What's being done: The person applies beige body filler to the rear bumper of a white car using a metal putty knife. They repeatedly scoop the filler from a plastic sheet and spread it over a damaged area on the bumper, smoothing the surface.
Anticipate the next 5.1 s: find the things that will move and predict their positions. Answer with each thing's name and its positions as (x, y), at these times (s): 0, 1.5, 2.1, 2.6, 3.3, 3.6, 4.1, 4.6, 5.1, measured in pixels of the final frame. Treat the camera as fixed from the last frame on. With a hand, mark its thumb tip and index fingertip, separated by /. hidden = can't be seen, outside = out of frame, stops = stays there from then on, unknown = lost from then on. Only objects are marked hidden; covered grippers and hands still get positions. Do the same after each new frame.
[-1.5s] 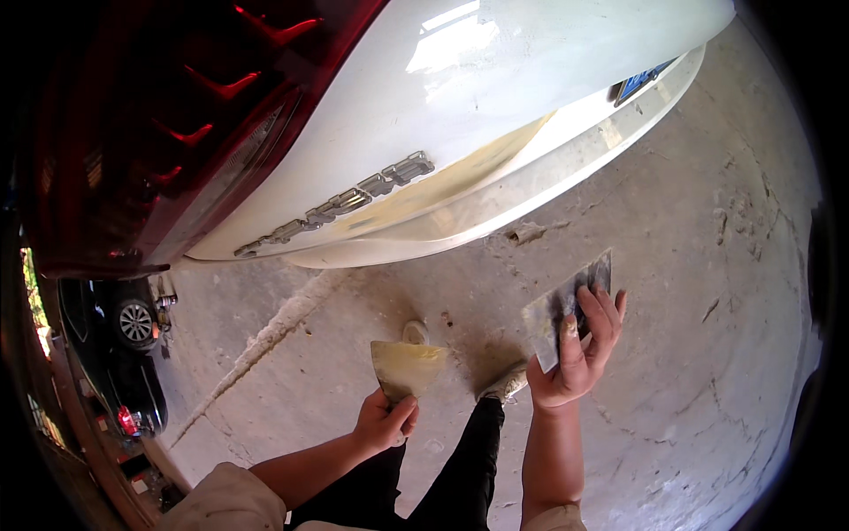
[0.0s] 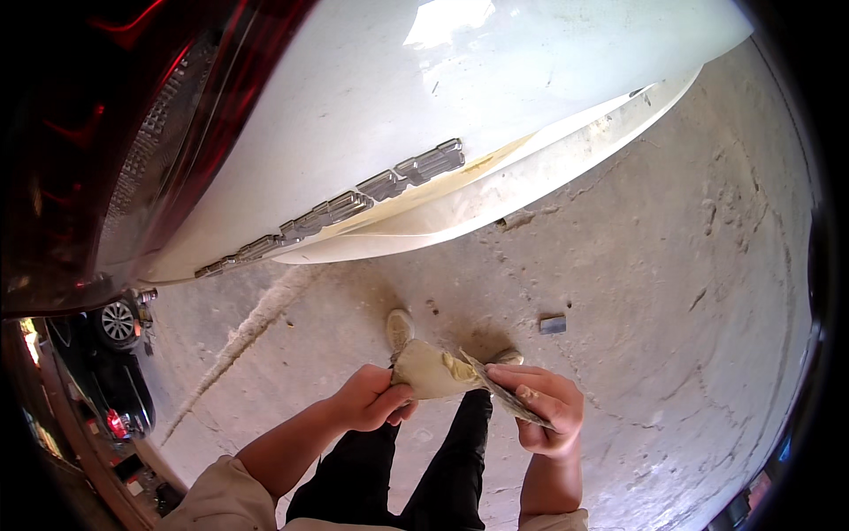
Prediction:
filler-coated triangular putty knife: (427, 372) (394, 380) (383, 382) (368, 380) (377, 382) (380, 383) (379, 385) stops
rectangular gray metal scraper: (505, 392) (510, 199) (579, 167) (608, 108) (577, 134) (561, 144) (537, 156) (506, 170) (472, 193)
left hand: (410, 387)/(404, 408) (377, 396)/(404, 396) (370, 391)/(396, 398) (356, 393)/(383, 407) (366, 395)/(392, 404) (369, 397)/(394, 404) (364, 399)/(395, 399) (362, 400)/(392, 400) (357, 396)/(388, 400)
right hand: (517, 400)/(511, 388) (509, 220)/(519, 175) (565, 200)/(589, 159) (598, 138)/(612, 100) (581, 168)/(585, 119) (571, 180)/(578, 130) (555, 193)/(562, 151) (524, 217)/(527, 170) (476, 246)/(490, 194)

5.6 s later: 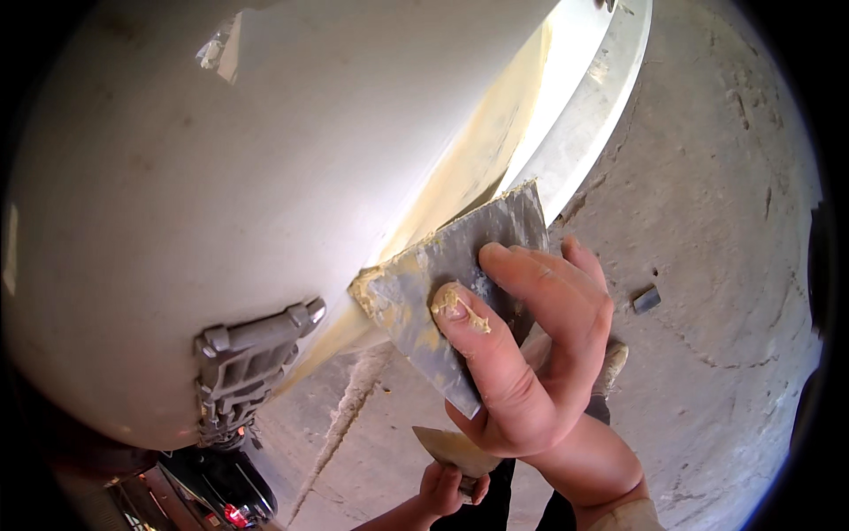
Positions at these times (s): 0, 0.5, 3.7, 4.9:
filler-coated triangular putty knife: (452, 450) (461, 463) outside (535, 506)
rectangular gray metal scraper: (458, 281) (448, 295) hidden (606, 445)
left hand: (446, 470)/(485, 463) (445, 476)/(482, 472) outside outside
right hand: (445, 344)/(444, 295) (432, 350)/(418, 318) unknown

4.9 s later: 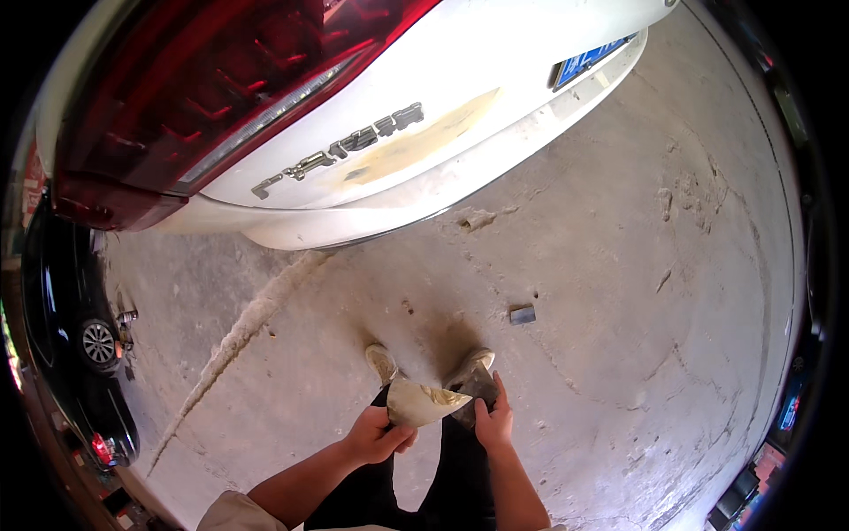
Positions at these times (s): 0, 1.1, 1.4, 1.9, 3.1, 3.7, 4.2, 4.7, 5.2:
filler-coated triangular putty knife: (417, 404) (411, 286) (405, 282) (412, 277) (400, 267) (402, 267) (406, 264) (406, 270) (421, 282)
rectangular gray metal scraper: (472, 393) (460, 270) (449, 271) (456, 267) (430, 271) (432, 273) (433, 273) (444, 274) (432, 297)
left hand: (408, 426)/(411, 436) (414, 303)/(415, 293) (411, 303)/(411, 298) (421, 298)/(420, 299) (411, 286)/(411, 292) (413, 289)/(413, 290) (416, 288)/(415, 290) (415, 295)/(415, 291) (427, 304)/(421, 277)
right hand: (481, 401)/(497, 374) (461, 271)/(466, 251) (453, 268)/(457, 247) (461, 261)/(461, 250) (432, 269)/(436, 255) (436, 271)/(440, 257) (440, 271)/(441, 255) (457, 268)/(453, 260) (441, 283)/(433, 277)

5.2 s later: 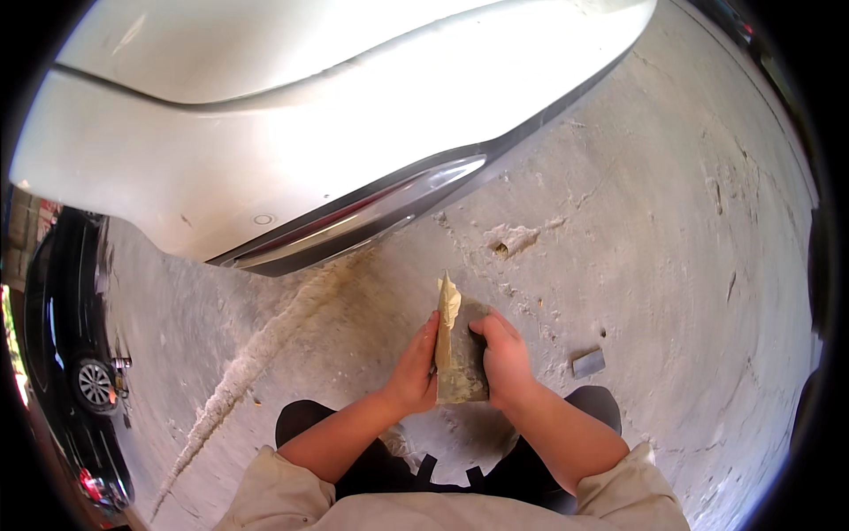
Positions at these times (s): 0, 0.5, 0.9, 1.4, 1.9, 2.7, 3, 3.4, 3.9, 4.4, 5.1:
filler-coated triangular putty knife: (443, 325) (446, 343) (458, 365) (439, 319) (445, 328) (426, 307) (427, 309) (448, 321) (445, 327) (431, 301) (441, 322)
rectangular gray metal scraper: (464, 350) (474, 360) (491, 354) (545, 277) (492, 327) (468, 312) (465, 320) (512, 309) (512, 327) (485, 308) (492, 320)
left hand: (456, 365)/(441, 316) (460, 374)/(448, 331) (450, 384)/(459, 344) (418, 338)/(430, 361) (426, 348)/(433, 365) (433, 342)/(436, 353) (432, 346)/(436, 356) (431, 353)/(426, 370) (432, 358)/(426, 375) (432, 336)/(431, 354) (435, 349)/(428, 368)
right hand: (479, 323)/(464, 317) (486, 332)/(467, 324) (510, 325)/(493, 316) (546, 309)/(550, 290) (521, 339)/(488, 318) (492, 337)/(467, 312) (492, 344)/(460, 321) (520, 324)/(506, 305) (524, 335)/(493, 315) (510, 331)/(487, 308) (522, 338)/(490, 314)

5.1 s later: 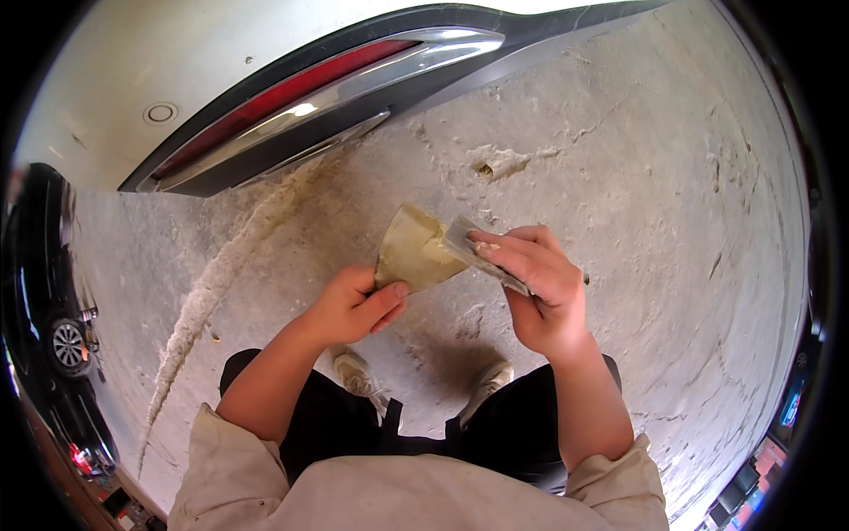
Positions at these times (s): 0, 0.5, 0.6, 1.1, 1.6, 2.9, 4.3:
filler-coated triangular putty knife: (414, 252) (400, 229) (402, 229) (422, 259) (402, 234) (443, 278) (406, 268)
rectangular gray metal scraper: (483, 256) (492, 241) (471, 248) (503, 270) (475, 246) (486, 284) (491, 282)
left hand: (404, 286)/(395, 310) (399, 273)/(400, 293) (404, 275)/(402, 297) (406, 297)/(396, 320) (401, 277)/(396, 299) (392, 300)/(433, 258) (369, 289)/(390, 323)
right hand: (517, 283)/(484, 249) (518, 271)/(497, 236) (497, 284)/(470, 252) (512, 284)/(491, 251) (506, 283)/(481, 251) (493, 265)/(473, 255) (502, 280)/(487, 257)

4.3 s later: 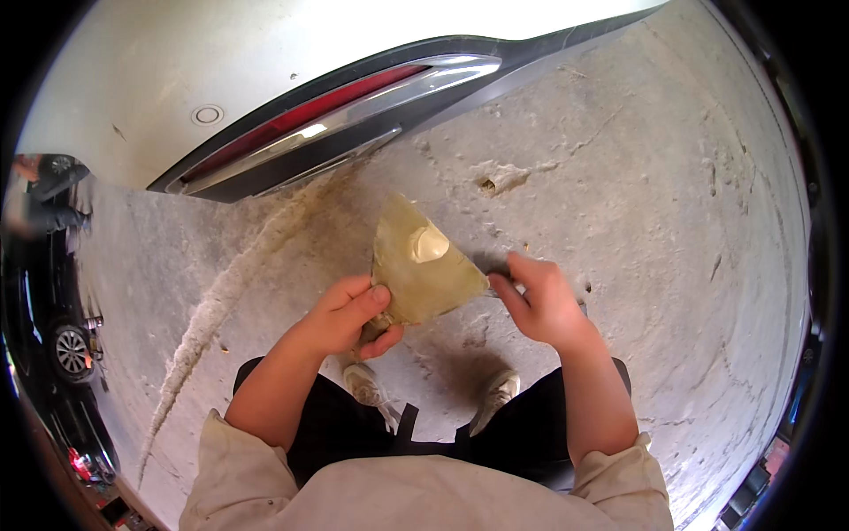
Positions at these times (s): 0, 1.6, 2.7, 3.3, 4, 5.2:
filler-coated triangular putty knife: (419, 267) (426, 257) (464, 237) (451, 234) (442, 242) (421, 218)
rectangular gray metal scraper: (496, 281) (509, 260) hidden (519, 233) (496, 253) (494, 232)
left hand: (386, 286)/(404, 319) (394, 266)/(413, 311) (442, 259)/(443, 280) (424, 250)/(428, 284) (415, 261)/(422, 286) (399, 241)/(419, 260)
right hand: (506, 280)/(491, 258) (518, 275)/(497, 232) (523, 261)/(514, 237) (511, 247)/(507, 237) (508, 269)/(496, 255) (504, 244)/(503, 225)

